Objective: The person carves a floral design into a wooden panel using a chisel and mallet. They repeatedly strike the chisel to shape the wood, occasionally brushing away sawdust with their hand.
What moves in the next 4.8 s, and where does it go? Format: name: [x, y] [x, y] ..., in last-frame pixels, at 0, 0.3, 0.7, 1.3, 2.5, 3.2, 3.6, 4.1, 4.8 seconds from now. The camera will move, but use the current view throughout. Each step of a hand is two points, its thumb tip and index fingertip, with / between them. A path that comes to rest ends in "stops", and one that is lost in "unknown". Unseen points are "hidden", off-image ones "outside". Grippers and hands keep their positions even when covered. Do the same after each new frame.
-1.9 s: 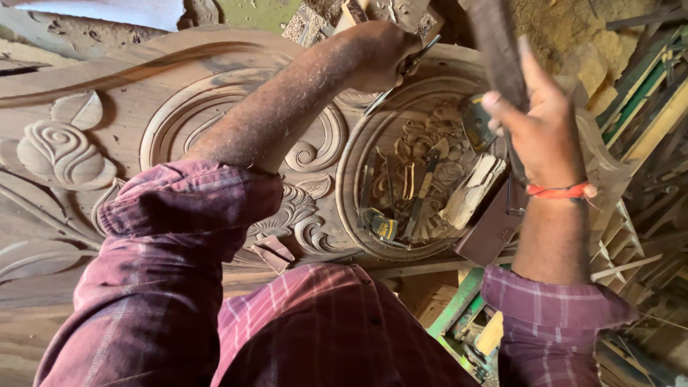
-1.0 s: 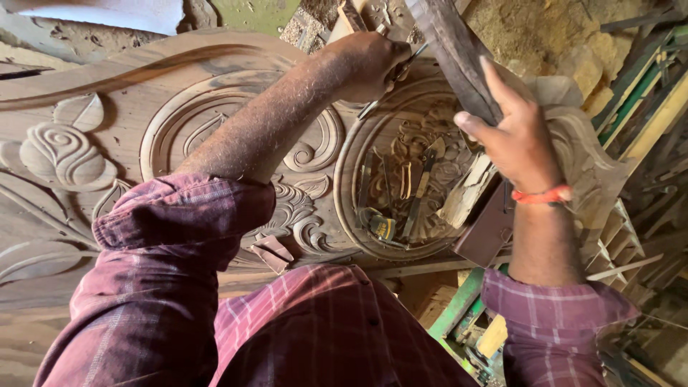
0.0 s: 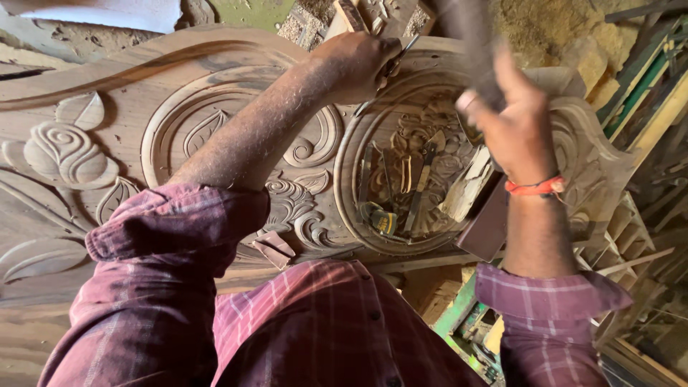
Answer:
thin metal chisel: [387, 74] [385, 75] [380, 80] [377, 74] [367, 75] [351, 74] [336, 152] [319, 248] [292, 217]
dark wooden stick mallet: [484, 67] [501, 68] [452, 70] [498, 67] [461, 60] [453, 76] [476, 189] [465, 209] [453, 203]
left hand: [374, 75]/[388, 60] [376, 78]/[384, 61] [366, 78]/[385, 58] [368, 78]/[372, 64] [354, 78]/[371, 53] [350, 84]/[352, 59] [298, 193]/[295, 183] [323, 251]/[322, 238] [283, 228]/[283, 212]
right hand: [472, 102]/[509, 35] [476, 99]/[507, 36] [458, 111]/[486, 43] [469, 99]/[504, 36] [453, 112]/[474, 40] [457, 137]/[482, 68] [465, 214]/[462, 191] [454, 228]/[450, 205] [442, 221]/[441, 207]

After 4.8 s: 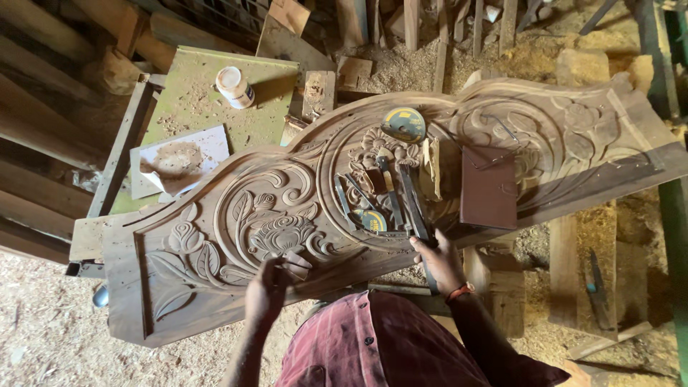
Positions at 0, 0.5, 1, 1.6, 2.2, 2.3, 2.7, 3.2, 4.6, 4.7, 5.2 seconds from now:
thin metal chisel: [288, 264] hidden hidden [258, 264] stops
dark wooden stick mallet: [418, 224] [415, 217] [404, 221] [434, 211] [434, 219] [434, 219] [431, 222] stops
left hand: [281, 271]/[283, 263] [239, 275]/[237, 255] [276, 261]/[276, 243] [256, 274]/[254, 265] [257, 274]/[252, 268] [257, 274]/[252, 270] [254, 278]/[251, 268] [257, 283]/[251, 268] [258, 272]/[252, 269] stops
right hand: [413, 240]/[416, 234] [408, 237]/[414, 238] [392, 244]/[402, 243] [420, 235]/[424, 237] [418, 237]/[424, 239] stops

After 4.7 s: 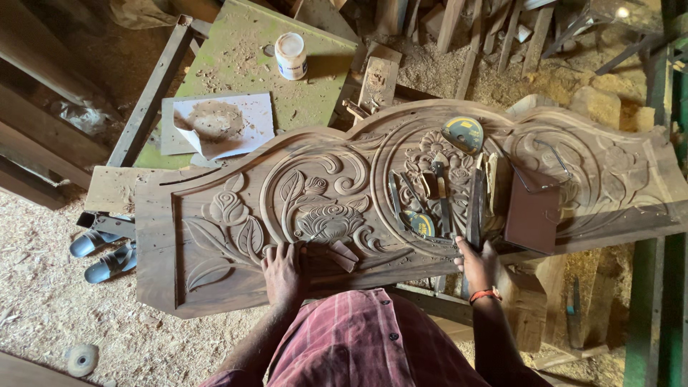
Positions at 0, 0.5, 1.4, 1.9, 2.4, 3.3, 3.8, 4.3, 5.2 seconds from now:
thin metal chisel: [303, 244] [302, 244] [303, 243] [303, 243] [303, 244] [355, 141] [353, 149] [356, 154] [360, 155]
dark wooden stick mallet: [475, 226] [474, 226] [474, 226] [475, 227] [475, 228] [466, 201] [398, 134] [389, 122] [388, 129]
left hand: [303, 252]/[294, 248] [304, 255]/[295, 249] [305, 252]/[299, 245] [303, 252]/[296, 244] [301, 249]/[297, 246] [358, 150]/[352, 145] [352, 155]/[346, 152] [354, 161]/[346, 152] [352, 166]/[350, 153]
right hand: [459, 239]/[465, 242] [459, 240]/[464, 243] [458, 239]/[464, 244] [459, 239]/[465, 243] [459, 240]/[465, 244] [457, 215]/[457, 220] [398, 154]/[401, 131] [382, 139]/[376, 111] [384, 141]/[381, 122]

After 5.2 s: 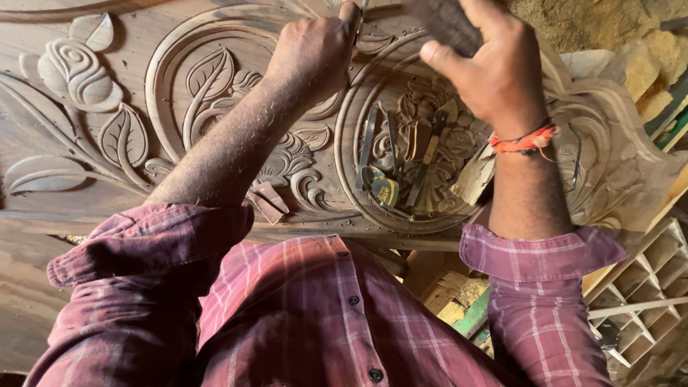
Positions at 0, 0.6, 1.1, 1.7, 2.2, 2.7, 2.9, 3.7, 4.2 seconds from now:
dark wooden stick mallet: [451, 26] [484, 29] [463, 27] [456, 27] [445, 32] [460, 30] [461, 32] [475, 33] [451, 36]
right hand: [430, 48]/[446, 0] [456, 43]/[467, 23] [432, 46]/[451, 14] [431, 50]/[447, 12] [427, 55]/[444, 17] [430, 53]/[448, 15] [434, 50]/[448, 12] [445, 49]/[459, 21] [427, 56]/[444, 16]

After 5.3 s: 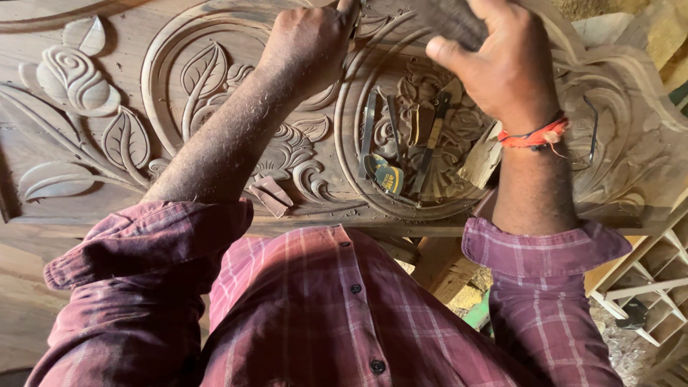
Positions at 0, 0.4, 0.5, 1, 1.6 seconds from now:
dark wooden stick mallet: [454, 23] [466, 23] [441, 33] [468, 27] [467, 35]
left hand: [337, 38]/outside [326, 35]/outside [324, 34]/outside [331, 35]/[350, 8] [338, 44]/[351, 23]
right hand: [434, 42]/[452, 0] [432, 45]/[451, 4] [430, 55]/[445, 2] [436, 49]/outside [434, 59]/outside

